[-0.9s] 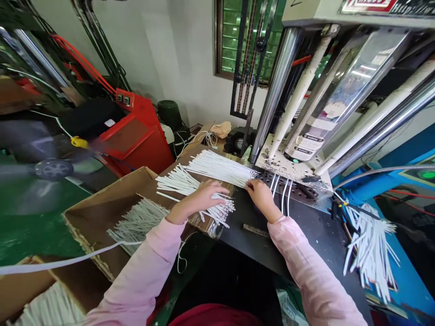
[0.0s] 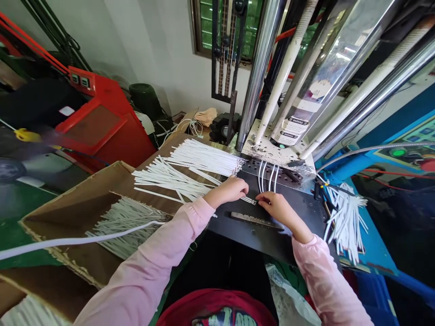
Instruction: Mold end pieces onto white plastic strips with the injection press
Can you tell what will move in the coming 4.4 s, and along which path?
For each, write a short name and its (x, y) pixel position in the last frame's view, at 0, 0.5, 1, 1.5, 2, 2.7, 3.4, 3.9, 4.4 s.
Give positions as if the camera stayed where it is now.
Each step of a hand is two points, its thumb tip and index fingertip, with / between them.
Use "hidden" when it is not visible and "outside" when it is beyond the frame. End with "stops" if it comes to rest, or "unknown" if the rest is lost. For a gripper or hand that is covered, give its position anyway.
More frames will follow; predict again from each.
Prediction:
slotted metal holder bar: (253, 220) (253, 220) (253, 220) (253, 220) (253, 220) (267, 223) (256, 224) stops
white plastic strip: hidden hidden (233, 230) (223, 265) (241, 273) (252, 281) (253, 276) stops
white plastic strip: (221, 185) (219, 185) (224, 186) (263, 204) (333, 264) (276, 271) (275, 275) stops
white plastic strip: hidden hidden (224, 185) (224, 185) (224, 185) (224, 185) (231, 190) (226, 188) (246, 185)
left hand: (244, 193)/(246, 196) (249, 181)/(251, 184) (191, 161)/(198, 156) (232, 211)/(236, 210) (251, 216)/(256, 218) (255, 222)/(254, 224) (233, 178)/(238, 178) (234, 166)/(234, 169) unknown
right hand: (261, 202)/(255, 200) (255, 203)/(253, 205) (258, 207)/(252, 209) (302, 222)/(301, 224) (353, 228)/(351, 220) (267, 222)/(264, 224) (261, 204)/(256, 202) (251, 199)/(249, 200) (300, 189)/(293, 184)

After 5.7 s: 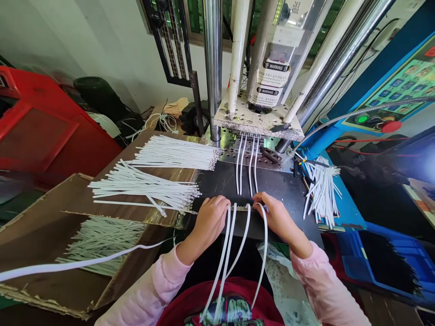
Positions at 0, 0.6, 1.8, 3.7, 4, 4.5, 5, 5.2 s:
slotted metal holder bar: (241, 208) (241, 212) (246, 178) hidden hidden hidden (251, 136) (251, 136)
slotted metal holder bar: (249, 135) hidden (262, 189) (261, 208) stops
bunch of four white plastic strips: (246, 166) (246, 166) (274, 244) (264, 247) stops
white plastic strip: (241, 246) (251, 245) (233, 223) (252, 169) (252, 172) stops
white plastic strip: (264, 256) (258, 244) (231, 230) (255, 169) (255, 172) stops
white plastic strip: (226, 258) (235, 245) (210, 229) (239, 170) (239, 174) (242, 169) stops
white plastic strip: (221, 261) (228, 246) (206, 229) (235, 170) (235, 174) (239, 168) stops
left hand: (227, 205)/(231, 208) (226, 211)/(232, 202) (221, 188)/(224, 184) (241, 143)/(246, 143) (242, 143)/(247, 140) (228, 183)/(228, 160) (194, 226)/(207, 199) (192, 226)/(206, 199)
right hand: (257, 205)/(253, 203) (259, 209)/(250, 195) (279, 178)/(281, 185) unknown

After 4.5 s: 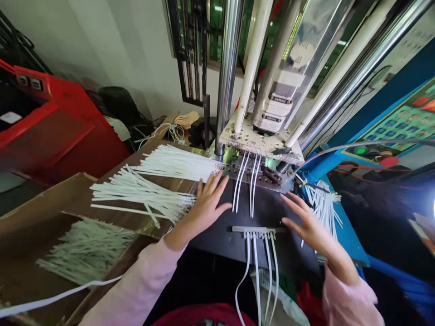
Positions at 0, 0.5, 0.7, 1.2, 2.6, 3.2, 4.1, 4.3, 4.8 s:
slotted metal holder bar: (258, 230) (258, 230) (258, 230) (258, 230) (242, 229) (233, 216) (241, 234) (241, 235) (243, 238)
bunch of four white plastic strips: (260, 276) (260, 276) (260, 276) (260, 276) (242, 263) (223, 266) (223, 248) (232, 234) (336, 212)
left hand: (226, 200)/(228, 176) (186, 242)/(203, 214) (184, 242)/(203, 214) (185, 241)/(202, 213) (222, 218)/(218, 226) (226, 230)/(228, 238) (241, 240)/(247, 261) (248, 217)/(254, 227) (225, 227)/(228, 218)
right hand: (286, 217)/(282, 195) (292, 269)/(289, 239) (289, 266)/(290, 240) (288, 265)/(290, 240) (317, 289)/(311, 285) (244, 227)/(248, 238) (246, 234)/(244, 232) (253, 250)/(237, 238) (337, 202)/(334, 209)

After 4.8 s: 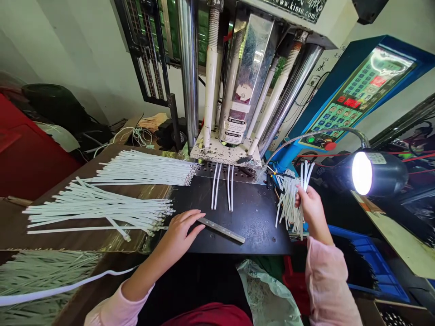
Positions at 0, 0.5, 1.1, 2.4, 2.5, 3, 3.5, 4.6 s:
slotted metal holder bar: (221, 229) (220, 233) (204, 225) (194, 230) (194, 230) (194, 230) (194, 230) (215, 228)
bunch of four white plastic strips: (303, 195) (291, 192) hidden hidden hidden hidden hidden hidden
white plastic strip: hidden hidden hidden hidden hidden (167, 194) (215, 181) (213, 281)
left hand: (203, 224)/(206, 215) (205, 226)/(206, 223) (201, 227)/(202, 221) (180, 189)/(185, 191) (182, 190)/(186, 192) (174, 168)/(182, 168) unknown
right hand: (297, 183)/(296, 190) (284, 181)/(288, 179) (220, 227)/(215, 221) (190, 197)/(188, 198) (193, 196)/(190, 199) (213, 196)/(209, 197) (252, 184)/(250, 179) (220, 228)/(217, 230)

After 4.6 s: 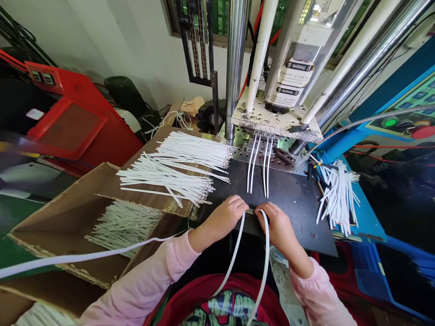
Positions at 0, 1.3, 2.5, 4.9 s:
slotted metal holder bar: (251, 211) (249, 211) (250, 211) (250, 198)
white plastic strip: (235, 254) (231, 255) (235, 252) (219, 219)
white plastic strip: (266, 263) (264, 264) (264, 269) (237, 219)
white plastic strip: hidden hidden (225, 240) (213, 216)
white plastic strip: hidden (230, 181) (275, 254) (250, 221)
left hand: (246, 211)/(249, 213) (212, 141)/(223, 139) (236, 206)/(239, 207) (227, 198)/(233, 193)
right hand: (258, 212)/(254, 213) (266, 188)/(261, 189) (268, 215)/(264, 216) unknown

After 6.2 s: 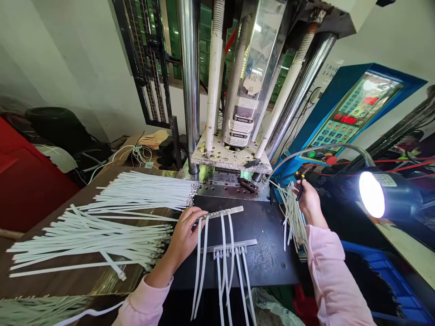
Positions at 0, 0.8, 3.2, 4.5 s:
white plastic strip: (203, 267) (208, 262) (218, 206) (219, 199)
white plastic strip: (224, 263) (228, 259) (230, 207) (229, 200)
white plastic strip: (198, 267) (203, 262) (215, 206) (215, 199)
white plastic strip: (232, 258) (236, 257) (235, 207) (234, 199)
black and yellow cutting pliers: hidden (240, 178) hidden (260, 217)
left hand: (203, 219)/(207, 215) (202, 221)/(206, 216) (220, 178)/(224, 173) (166, 284)/(178, 247)

